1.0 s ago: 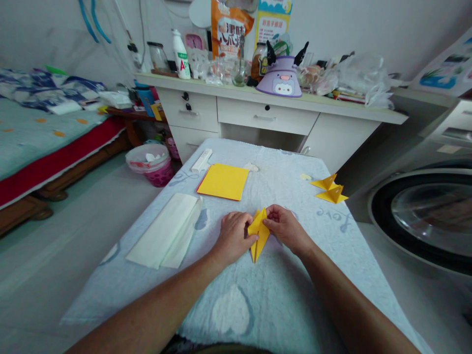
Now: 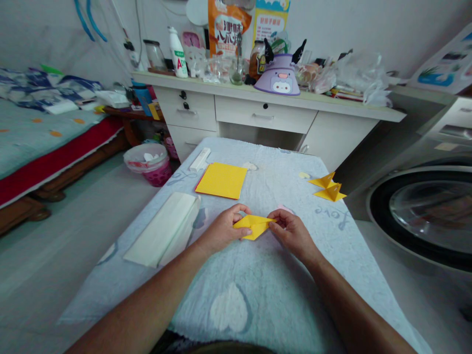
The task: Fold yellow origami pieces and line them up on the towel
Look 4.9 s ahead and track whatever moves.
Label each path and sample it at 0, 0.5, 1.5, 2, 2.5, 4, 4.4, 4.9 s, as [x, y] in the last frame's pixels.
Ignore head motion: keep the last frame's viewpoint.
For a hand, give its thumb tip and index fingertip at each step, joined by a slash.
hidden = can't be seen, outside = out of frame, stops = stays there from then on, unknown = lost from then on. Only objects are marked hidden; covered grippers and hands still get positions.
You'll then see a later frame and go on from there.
left hand: [251, 232]/[251, 215] [247, 233]/[255, 225] [251, 230]/[260, 225] [251, 230]/[261, 224] [251, 230]/[260, 225] [257, 236]/[254, 232] stops

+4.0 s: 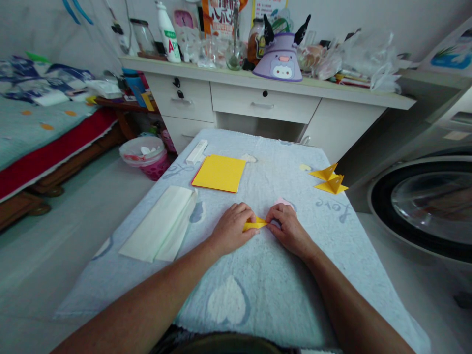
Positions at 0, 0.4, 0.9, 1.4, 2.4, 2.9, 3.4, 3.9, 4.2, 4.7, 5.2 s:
right hand: [269, 224]/[266, 224] [270, 223]/[267, 224] [268, 221]/[266, 224] [268, 221]/[266, 224] [262, 225]/[266, 223] [261, 224]/[266, 223] [264, 224]/[266, 223] [266, 220]/[266, 221] [272, 217]/[269, 218] [259, 224]/[268, 216] [264, 220]/[269, 211]

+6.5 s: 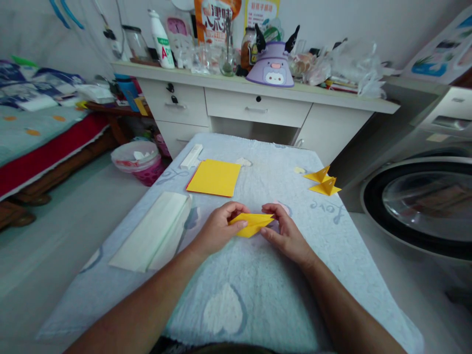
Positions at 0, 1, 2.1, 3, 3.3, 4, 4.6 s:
yellow diamond-shaped origami piece: [251, 224] [256, 237] [246, 226] [255, 211] [258, 210] [257, 219] [255, 225]
left hand: [247, 224]/[248, 214] [261, 236]/[259, 240] [248, 218]/[242, 208] [238, 216]/[249, 204] [257, 232]/[253, 211] [252, 223]/[256, 219] [249, 233]/[256, 226]
right hand: [261, 230]/[263, 210] [263, 222]/[267, 230] [257, 232]/[260, 214] [265, 227]/[258, 222] [263, 227]/[257, 225] [265, 230]/[258, 227] [257, 233]/[256, 234]

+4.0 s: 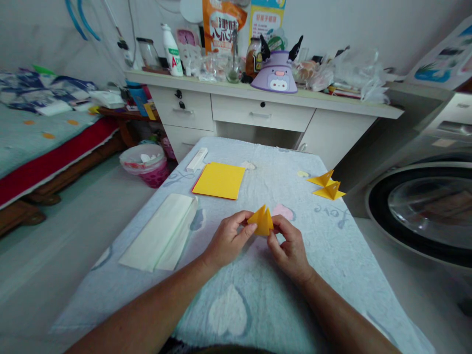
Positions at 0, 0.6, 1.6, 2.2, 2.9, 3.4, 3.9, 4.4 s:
yellow diamond-shaped origami piece: [262, 221] [260, 228] [257, 223] [259, 225] [259, 225] [263, 231] [262, 233] [249, 218]
left hand: [257, 225]/[260, 222] [254, 236]/[261, 229] [255, 231]/[260, 223] [257, 228]/[252, 209] [260, 231]/[257, 223] [263, 242]/[258, 239] [258, 243]/[257, 240] [239, 214]/[232, 198]
right hand: [269, 233]/[263, 229] [262, 236]/[261, 237] [261, 242]/[265, 219] [266, 228]/[268, 227] [264, 228]/[264, 229] [263, 229]/[261, 225] [276, 221]/[277, 225] [263, 232]/[270, 233]

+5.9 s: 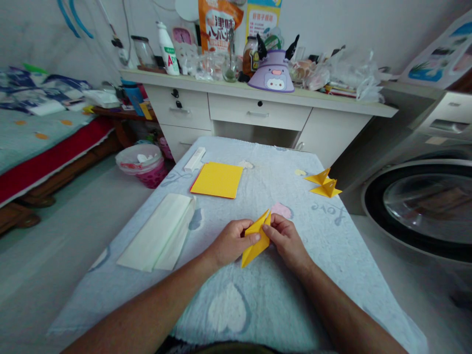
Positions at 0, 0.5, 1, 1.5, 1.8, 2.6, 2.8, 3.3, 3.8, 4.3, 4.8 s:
yellow diamond-shaped origami piece: [257, 239] [259, 242] [259, 243] [261, 247] [261, 249] [259, 250] [260, 252] [261, 252] [261, 247] [260, 252] [255, 234]
left hand: [263, 237]/[261, 238] [264, 241]/[263, 243] [265, 242]/[262, 243] [266, 242]/[264, 246] [266, 243]/[263, 249] [267, 242]/[270, 244] [268, 243]/[269, 246] [267, 243]/[262, 252] [265, 238]/[260, 249] [267, 242]/[260, 254] [256, 227]/[251, 211]
right hand: [263, 226]/[265, 231] [267, 223]/[270, 229] [266, 230]/[265, 225] [263, 230]/[265, 232] [267, 225]/[272, 232] [269, 223]/[267, 228] [270, 222]/[267, 228] [269, 223]/[270, 230] [262, 232]/[264, 233] [280, 212]/[280, 220] [260, 228]/[266, 219]

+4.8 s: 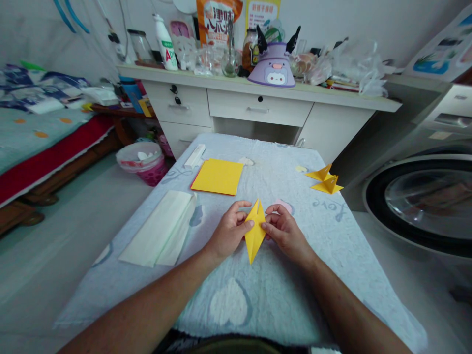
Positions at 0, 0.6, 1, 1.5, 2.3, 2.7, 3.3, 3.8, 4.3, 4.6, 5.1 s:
left hand: [257, 223]/[252, 208] [250, 231]/[254, 228] [251, 233]/[254, 232] [250, 234]/[253, 232] [242, 223]/[253, 215] [244, 223]/[254, 215] [244, 225]/[254, 216] [240, 235]/[255, 224] [245, 229]/[253, 225] [244, 226]/[248, 226] [246, 220]/[245, 222]
right hand: [261, 224]/[267, 215] [258, 228]/[257, 218] [259, 230]/[250, 223] [257, 233]/[251, 213] [263, 222]/[253, 207] [263, 223]/[255, 210] [261, 225]/[258, 204] [267, 235]/[255, 224] [264, 232]/[258, 224] [263, 231]/[258, 227] [262, 221]/[261, 224]

